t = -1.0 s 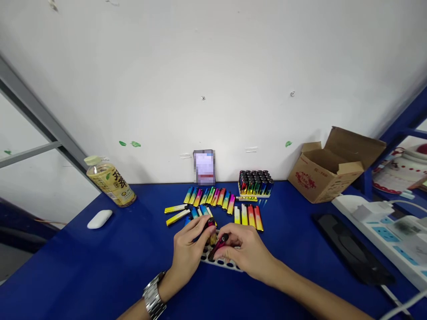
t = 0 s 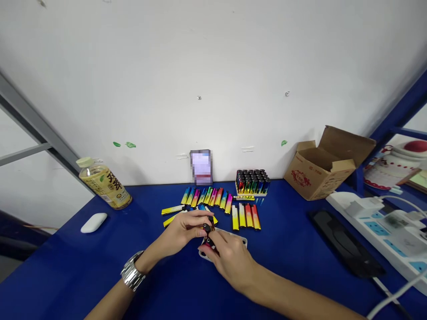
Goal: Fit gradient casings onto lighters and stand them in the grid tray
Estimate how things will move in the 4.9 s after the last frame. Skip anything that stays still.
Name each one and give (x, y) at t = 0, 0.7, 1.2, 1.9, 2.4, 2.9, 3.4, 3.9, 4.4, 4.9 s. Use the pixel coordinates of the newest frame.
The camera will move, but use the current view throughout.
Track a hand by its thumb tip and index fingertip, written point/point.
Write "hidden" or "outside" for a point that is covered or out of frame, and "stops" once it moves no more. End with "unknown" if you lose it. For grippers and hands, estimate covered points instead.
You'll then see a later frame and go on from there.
white grid tray: (222, 246) (222, 245) (218, 250) (220, 255) (221, 254) (219, 242) (230, 222) (208, 218) (204, 214) (209, 216)
lighter with pink gradient casing: (207, 242) (204, 240) (203, 235) (206, 236) (208, 235) (209, 231) (219, 214) (194, 214) (188, 213) (188, 211)
yellow-white gradient casing: (172, 210) (172, 210) (172, 210) (172, 210) (172, 210) (172, 210) (172, 210) (164, 210) (161, 210) (161, 210)
yellow-white gradient casing: (173, 219) (173, 219) (173, 219) (173, 219) (173, 219) (173, 219) (173, 219) (160, 222) (155, 222) (155, 222)
left hand: (210, 230)/(214, 231) (202, 228)/(207, 217) (204, 234)/(206, 217) (204, 225)/(206, 213) (208, 223)/(210, 210) (202, 212)/(212, 204) (211, 228)/(215, 221) (194, 221)/(197, 215) (192, 216)/(190, 198) (200, 209)/(191, 194)
right hand: (202, 250)/(205, 242) (204, 245)/(206, 244) (204, 244)/(208, 244) (212, 237)/(209, 240) (213, 243)/(214, 238) (220, 256)/(221, 230) (233, 236)/(229, 212) (206, 232)/(206, 213) (201, 215)/(201, 206) (220, 206)/(216, 197)

